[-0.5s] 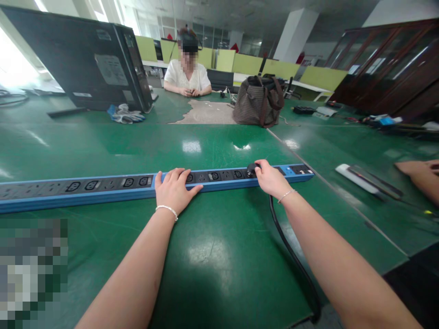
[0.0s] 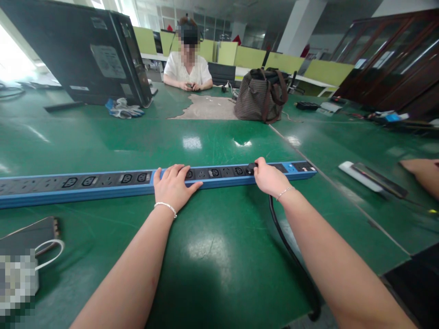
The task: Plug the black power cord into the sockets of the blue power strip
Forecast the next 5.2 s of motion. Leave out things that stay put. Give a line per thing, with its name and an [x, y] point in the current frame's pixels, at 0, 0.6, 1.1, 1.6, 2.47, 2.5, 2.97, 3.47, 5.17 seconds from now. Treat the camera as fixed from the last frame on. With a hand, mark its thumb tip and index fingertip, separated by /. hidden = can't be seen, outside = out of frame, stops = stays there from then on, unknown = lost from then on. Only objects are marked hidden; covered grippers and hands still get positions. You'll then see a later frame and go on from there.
left hand: [200, 181]/[191, 168] [201, 181]/[190, 168] [200, 181]/[191, 168] [200, 181]/[191, 168] [206, 183]/[200, 170] [207, 184]/[202, 171] [207, 185]/[205, 171] stops

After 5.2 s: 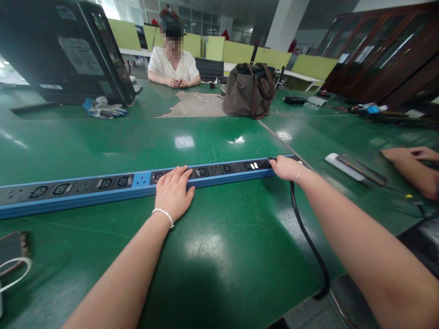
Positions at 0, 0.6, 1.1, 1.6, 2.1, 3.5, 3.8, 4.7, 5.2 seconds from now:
black power cord with plug: hidden [271, 164] [271, 163] [278, 161] [285, 159] hidden [278, 162] [280, 162] [288, 158]

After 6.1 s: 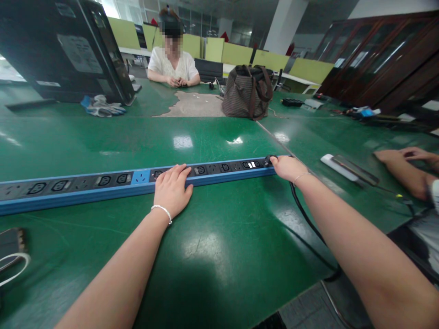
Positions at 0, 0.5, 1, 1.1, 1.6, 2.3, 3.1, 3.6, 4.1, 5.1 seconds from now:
black power cord with plug: [270, 161] [267, 162] [267, 162] [267, 162] [268, 162] [269, 163] [269, 162] [281, 156] [248, 162] [237, 165]
right hand: [271, 158]/[276, 166] [266, 161]/[273, 167] [266, 160]/[273, 166] [267, 160]/[274, 167] [267, 161]/[273, 168] [269, 161]/[274, 168] [269, 161]/[275, 169] [282, 153]/[278, 164] [251, 157]/[253, 171] [236, 163]/[240, 168]

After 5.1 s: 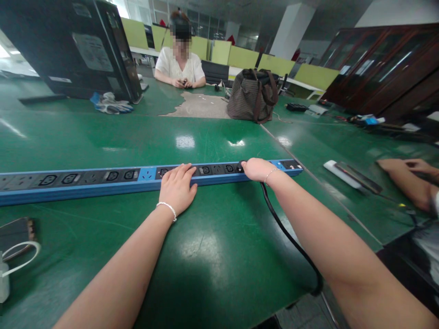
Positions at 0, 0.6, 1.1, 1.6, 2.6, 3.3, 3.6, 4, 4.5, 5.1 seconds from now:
black power cord with plug: [241, 166] [241, 166] [240, 168] [242, 168] [245, 169] [244, 169] [244, 169] [243, 168] [244, 166] [177, 144]
left hand: [195, 183]/[195, 168] [195, 183]/[196, 168] [195, 183]/[196, 169] [195, 182]/[196, 169] [244, 171]/[245, 163] [243, 169]/[244, 162] [242, 171]/[244, 163] [242, 170]/[243, 165] [246, 164]/[242, 158] [182, 144]/[174, 136]
right hand: [240, 165]/[244, 170] [239, 166]/[244, 172] [238, 166]/[244, 172] [239, 165]/[240, 175] [256, 169]/[249, 163] stops

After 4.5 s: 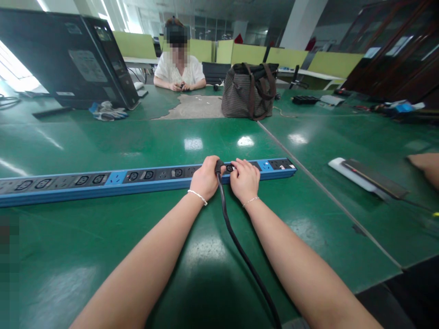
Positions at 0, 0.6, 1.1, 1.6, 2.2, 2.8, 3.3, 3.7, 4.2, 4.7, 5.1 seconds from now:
black power cord with plug: [219, 167] [137, 146] [155, 169] [157, 168] [159, 168] [159, 169] [160, 171] [162, 172] [161, 173] [162, 174] [165, 173]
left hand: [221, 165]/[218, 158] [139, 146]/[135, 138] [155, 169]/[155, 160] [158, 167]/[156, 159] [163, 170]/[162, 161] [163, 170]/[163, 162] [164, 175]/[163, 165] [165, 176]/[165, 166] [155, 180]/[164, 165] [164, 170]/[161, 176] [161, 171]/[162, 176]

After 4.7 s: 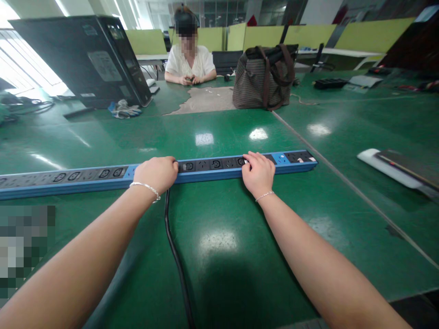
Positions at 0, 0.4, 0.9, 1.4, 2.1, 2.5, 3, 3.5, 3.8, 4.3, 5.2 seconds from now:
black power cord with plug: [174, 167] [177, 167] [177, 168] [178, 168] [179, 167] [177, 167] [174, 168] [173, 167] [173, 167] [173, 165] [163, 122]
left hand: [176, 164]/[174, 169] [173, 165]/[174, 170] [177, 164]/[174, 167] [175, 164]/[177, 166] [174, 166]/[174, 166] [178, 162]/[176, 166] [177, 162]/[173, 166] [177, 162]/[174, 164] [177, 162]/[174, 162] [176, 162]/[172, 161] [162, 119]/[154, 116]
right hand: [248, 164]/[242, 157] [248, 164]/[242, 157] [228, 171]/[224, 161] [227, 172]/[224, 161] [213, 168]/[211, 159] [213, 168]/[211, 160] [205, 174]/[210, 159] stops

